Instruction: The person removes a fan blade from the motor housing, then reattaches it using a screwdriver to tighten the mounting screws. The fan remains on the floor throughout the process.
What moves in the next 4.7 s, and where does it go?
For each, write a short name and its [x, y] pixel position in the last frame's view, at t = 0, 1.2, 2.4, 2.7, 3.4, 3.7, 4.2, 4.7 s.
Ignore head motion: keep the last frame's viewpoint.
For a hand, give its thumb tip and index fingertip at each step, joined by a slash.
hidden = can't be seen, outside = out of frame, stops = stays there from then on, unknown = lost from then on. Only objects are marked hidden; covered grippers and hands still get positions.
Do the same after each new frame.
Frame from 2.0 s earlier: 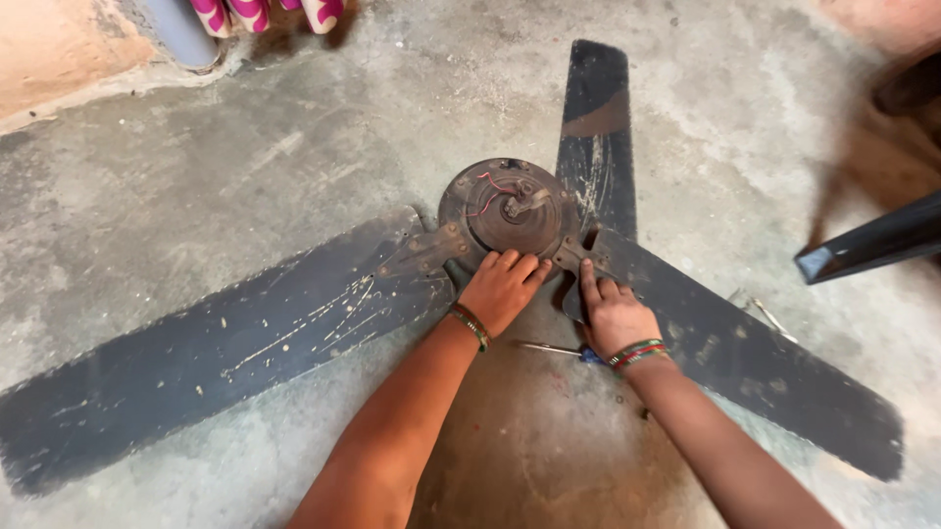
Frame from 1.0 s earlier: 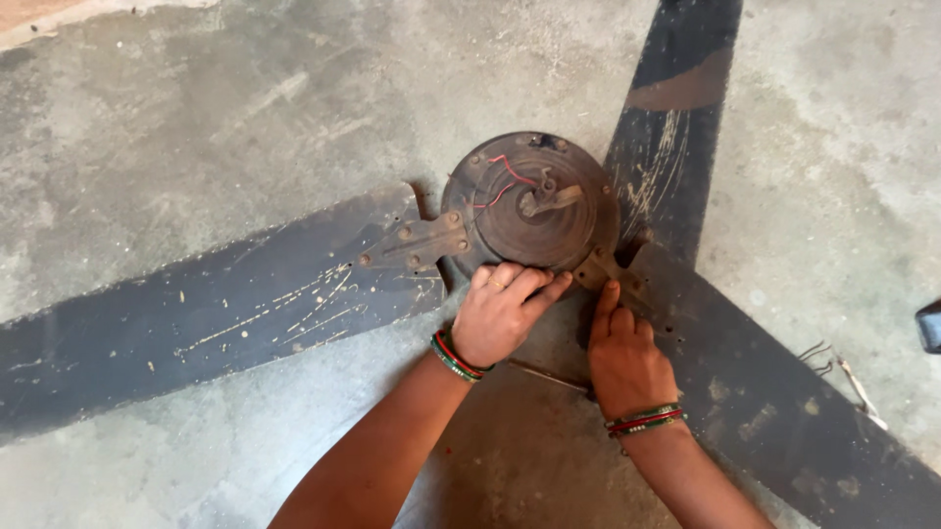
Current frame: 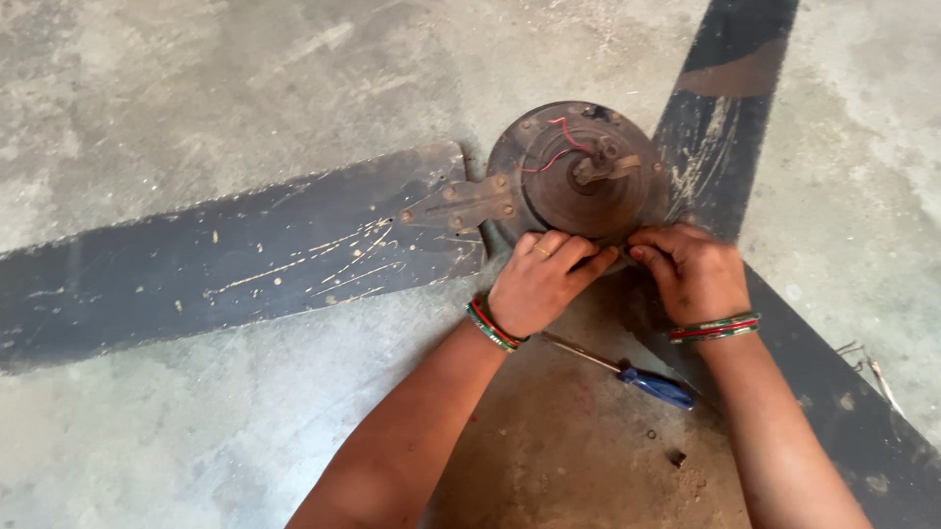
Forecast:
small mounting screw: [631, 247] hidden [649, 264] [641, 264] [645, 262] [640, 259] [634, 252] [627, 247]
left hand: [583, 275]/[615, 249] [592, 274]/[622, 240] [603, 289]/[621, 247] [606, 284]/[618, 248] [609, 282]/[614, 255] [611, 283]/[612, 260] [610, 277]/[609, 258] [608, 275]/[605, 261]
right hand: [639, 249]/[639, 237] [628, 230]/[654, 244] [662, 249]/[662, 234] [649, 248]/[647, 237] [647, 244]/[652, 234] [641, 239]/[654, 235] [630, 234]/[658, 239] [635, 245]/[638, 230]

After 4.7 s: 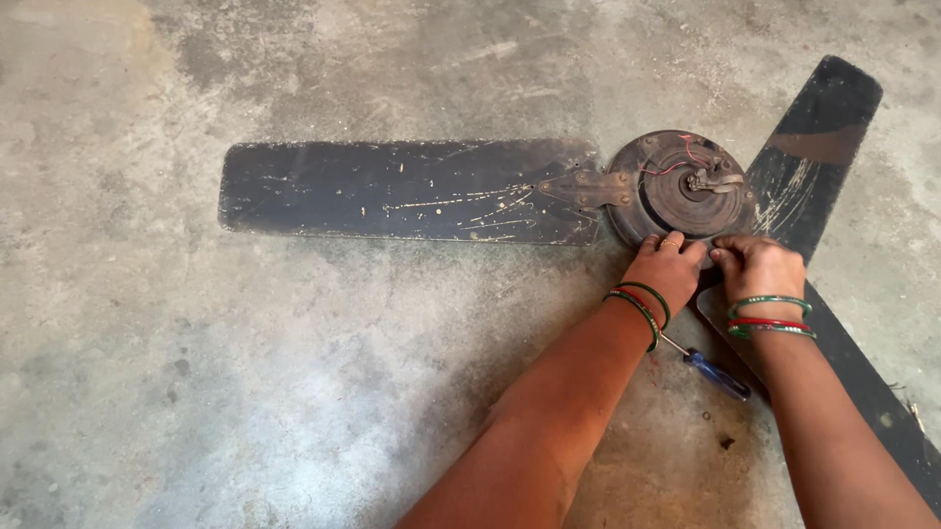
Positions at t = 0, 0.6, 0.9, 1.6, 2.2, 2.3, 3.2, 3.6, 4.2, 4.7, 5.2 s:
small mounting screw: [713, 245] [730, 251] [727, 249] [724, 254] [721, 258] [721, 258] [725, 250] [726, 245] [737, 245] [746, 245] [746, 245]
left hand: [686, 277]/[684, 269] [683, 285]/[697, 257] [684, 287]/[703, 257] [688, 282]/[695, 261] [684, 285]/[694, 262] [687, 284]/[696, 260] [690, 282]/[699, 263] [692, 280]/[700, 256] [692, 277]/[702, 251] [695, 276]/[708, 249] [683, 290]/[705, 257]
right hand: [717, 251]/[720, 241] [738, 254]/[739, 245] [732, 257]/[732, 245] [729, 255]/[729, 254] [744, 232]/[748, 272] [748, 244]/[747, 273] [730, 254]/[730, 243] [731, 253]/[730, 242] [720, 245]/[740, 254] [782, 253]/[769, 268] [726, 288]/[729, 285]

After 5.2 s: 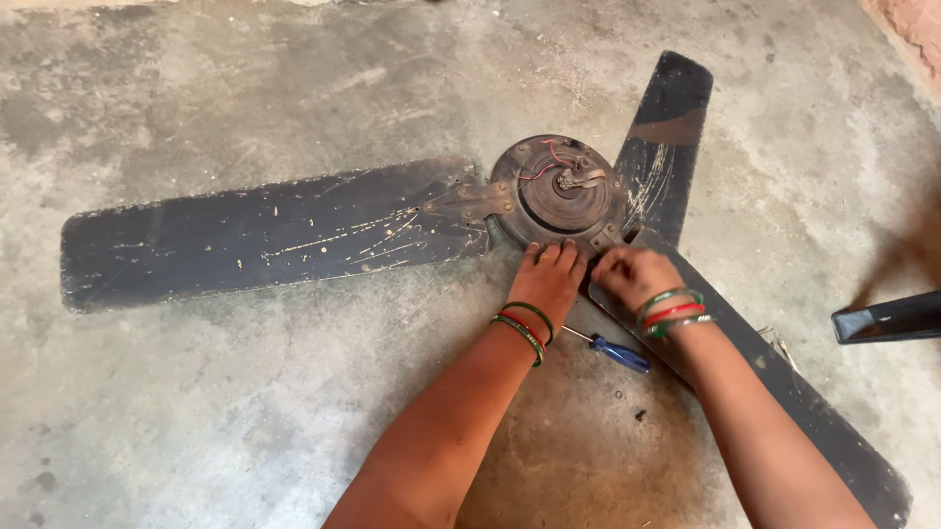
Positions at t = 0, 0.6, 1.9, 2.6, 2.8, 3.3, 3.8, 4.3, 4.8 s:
blue-handled screwdriver: [600, 344] [577, 324] [706, 242] [703, 223] [704, 217] [703, 220] [702, 218] [683, 217] [682, 215]
small mounting screw: [610, 229] [610, 229] [631, 227] [635, 231] [632, 227] [632, 229] [630, 227] [633, 230] [638, 230]
left hand: [570, 285]/[582, 252] [528, 309]/[539, 297] [616, 288]/[616, 258] [617, 288]/[616, 260] [614, 285]/[615, 263] [613, 285]/[615, 265] [614, 285]/[614, 265] [617, 280]/[619, 260] [620, 279]/[621, 260]
right hand: [605, 276]/[607, 273] [591, 355]/[593, 346] [715, 258]/[712, 244] [704, 223]/[718, 231] [707, 227]/[720, 228] [709, 228]/[720, 228] [688, 201]/[715, 227] [681, 220]/[723, 212] [695, 224]/[721, 213]

